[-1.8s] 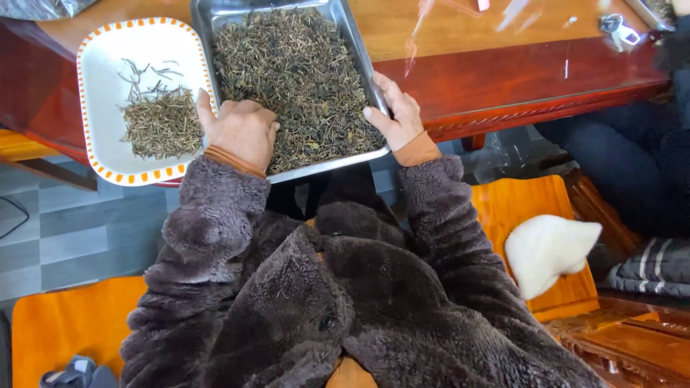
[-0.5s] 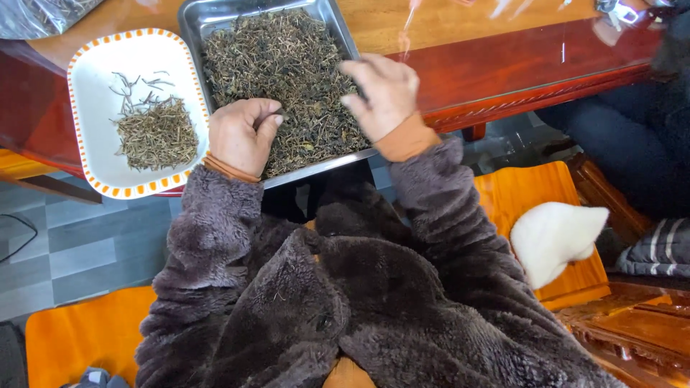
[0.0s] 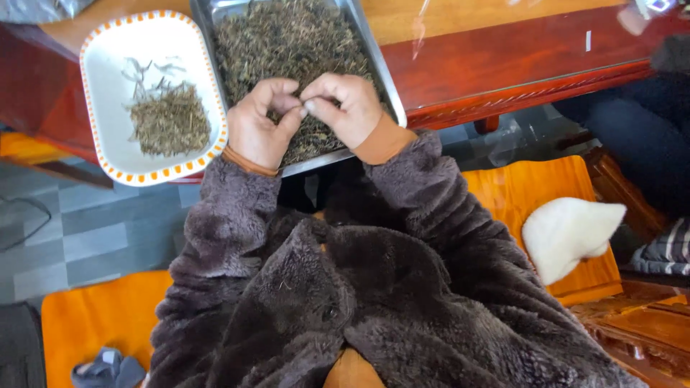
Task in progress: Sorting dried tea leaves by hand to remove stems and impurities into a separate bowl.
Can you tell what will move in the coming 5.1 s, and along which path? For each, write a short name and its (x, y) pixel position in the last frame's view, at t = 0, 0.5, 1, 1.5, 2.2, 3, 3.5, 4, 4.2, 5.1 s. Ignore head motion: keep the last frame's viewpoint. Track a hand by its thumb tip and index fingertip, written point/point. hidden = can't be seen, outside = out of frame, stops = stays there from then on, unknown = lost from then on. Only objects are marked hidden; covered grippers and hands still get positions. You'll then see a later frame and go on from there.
left hand: (300, 108)/(295, 87) (301, 111)/(292, 87) (248, 104)/(247, 92) (205, 99)/(217, 93) (263, 101)/(250, 109) (268, 90)/(269, 89) (281, 128)/(270, 102) (283, 134)/(273, 109) (285, 134)/(274, 111) (291, 123)/(282, 94)
right hand: (304, 102)/(298, 97) (310, 105)/(311, 99) (331, 99)/(331, 90) (359, 100)/(358, 86) (359, 105)/(357, 92) (381, 86)/(376, 86) (376, 112)/(371, 92) (362, 97)/(348, 85) (355, 94)/(346, 87) (316, 70)/(321, 72)

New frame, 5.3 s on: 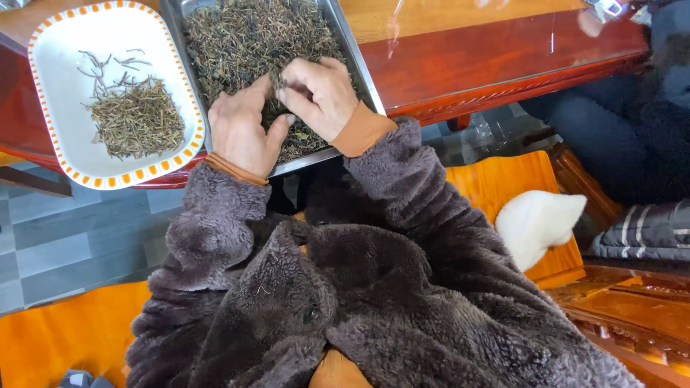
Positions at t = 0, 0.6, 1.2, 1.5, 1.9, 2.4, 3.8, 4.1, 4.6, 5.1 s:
dark tea leaf with stem: (279, 86) (279, 96) (277, 104) (288, 110) (288, 112) (288, 109) (285, 104) (283, 110) (285, 108) (289, 115)
left hand: (288, 114)/(269, 75) (281, 108)/(276, 98) (270, 108)/(270, 95) (277, 109)/(275, 86) (286, 115)/(285, 105) (283, 108)/(278, 107) (275, 112)/(271, 103) (275, 114)/(274, 111) (281, 109)/(277, 105) (288, 111)/(281, 108)
right hand: (281, 87)/(288, 93) (283, 96)/(290, 101) (282, 108)/(289, 104) (292, 105)/(299, 105) (293, 111)/(291, 112) (294, 105)/(292, 108) (297, 101)/(289, 96) (284, 116)/(274, 99) (288, 116)/(282, 100) (290, 120)/(287, 111)

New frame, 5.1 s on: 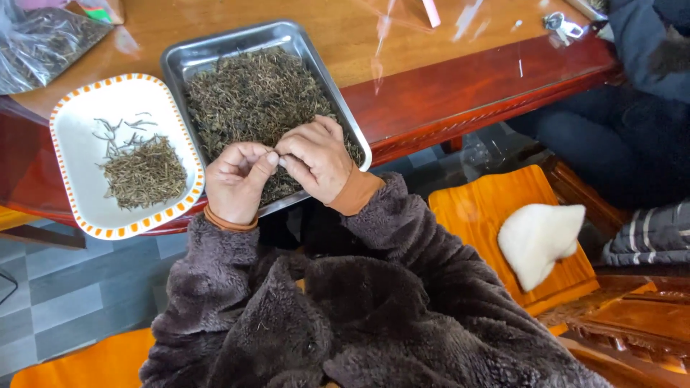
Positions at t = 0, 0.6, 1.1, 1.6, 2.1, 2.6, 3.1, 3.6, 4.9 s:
left hand: (277, 153)/(271, 151) (278, 155)/(271, 154) (275, 149)/(270, 153) (267, 148)/(267, 153) (268, 148)/(266, 150) (271, 141)/(270, 146) (270, 144)/(270, 150) (262, 144)/(262, 148) (207, 161)/(214, 161)
right hand: (279, 161)/(276, 153) (278, 161)/(270, 149) (279, 157)/(276, 151) (274, 160)/(278, 155) (274, 160)/(277, 156) (277, 152)/(279, 149) (273, 158)/(278, 155) (268, 160)/(273, 158) (317, 144)/(326, 148)

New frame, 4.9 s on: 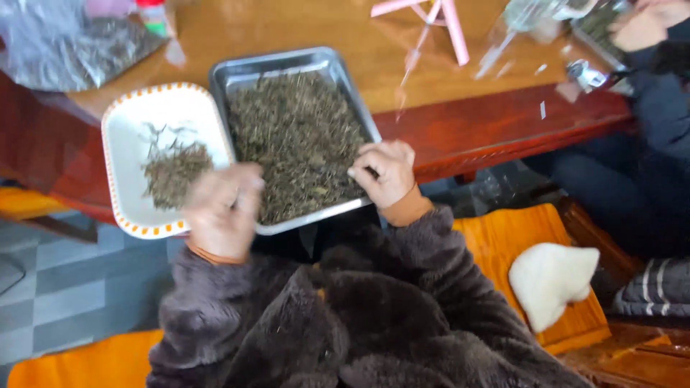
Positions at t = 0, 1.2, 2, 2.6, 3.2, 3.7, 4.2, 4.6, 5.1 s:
left hand: (251, 171)/(257, 171) (313, 162)/(316, 160) (267, 141)/(265, 133) (189, 142)/(179, 126) (305, 169)/(309, 157) (221, 148)/(228, 149) (212, 145)/(201, 129) (297, 146)/(298, 145) (342, 135)/(315, 130)
right hand: (349, 163)/(357, 168) (352, 170)/(356, 171) (351, 161)/(356, 164) (300, 169)/(300, 161) (307, 161)/(318, 162) (365, 155)/(352, 142) (350, 138)/(356, 145) (361, 129)/(360, 135) (359, 146)/(357, 154)

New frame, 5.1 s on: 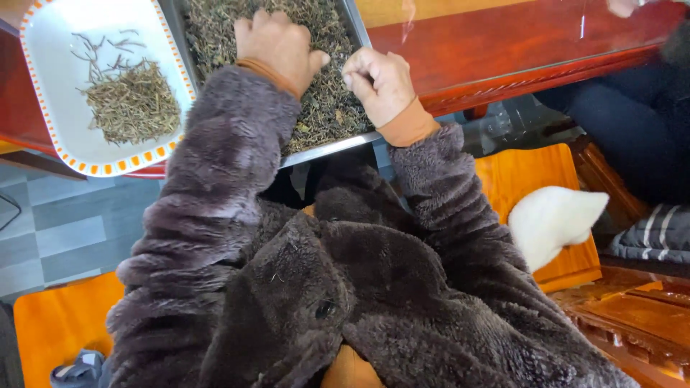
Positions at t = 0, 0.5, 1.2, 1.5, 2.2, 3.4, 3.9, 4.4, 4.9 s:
thin tea stem: hidden hidden (291, 61) (266, 70) hidden hidden hidden hidden hidden
left hand: (330, 57)/(298, 51) (324, 94)/(319, 91) (286, 57)/(292, 57) (265, 68)/(266, 61) (278, 78)/(275, 68) (279, 120)/(286, 103) (276, 143)/(291, 129) (278, 139)/(277, 113) (277, 137)/(277, 119)
right hand: (349, 72)/(346, 82) (350, 76)/(346, 78) (349, 79)/(344, 79) (325, 78)/(321, 82) (324, 68)/(322, 75) (326, 33)/(319, 45) (304, 42)/(309, 50) (319, 49)/(321, 49) (330, 52)/(326, 53)

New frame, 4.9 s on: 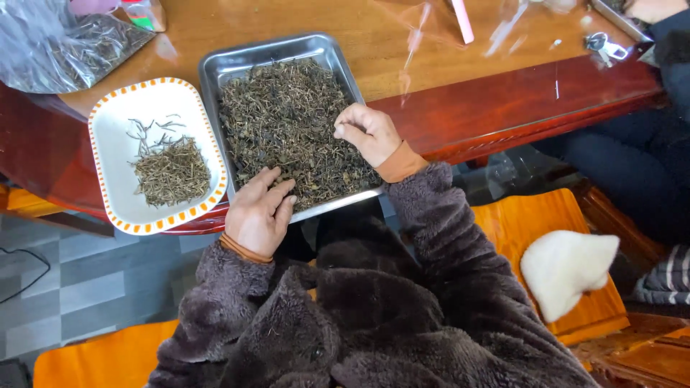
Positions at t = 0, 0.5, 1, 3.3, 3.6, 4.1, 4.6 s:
left hand: (292, 196)/(292, 181) (291, 195)/(291, 181) (291, 196)/(292, 183) (213, 176)/(212, 168) (275, 186)/(268, 170) (291, 194)/(292, 174) (284, 194)/(284, 181)
right hand: (336, 125)/(333, 127) (333, 136)/(336, 134) (338, 134)/(336, 136) (346, 168)/(351, 175) (347, 168)/(352, 175) (344, 169)/(351, 174) (338, 158)/(345, 167)

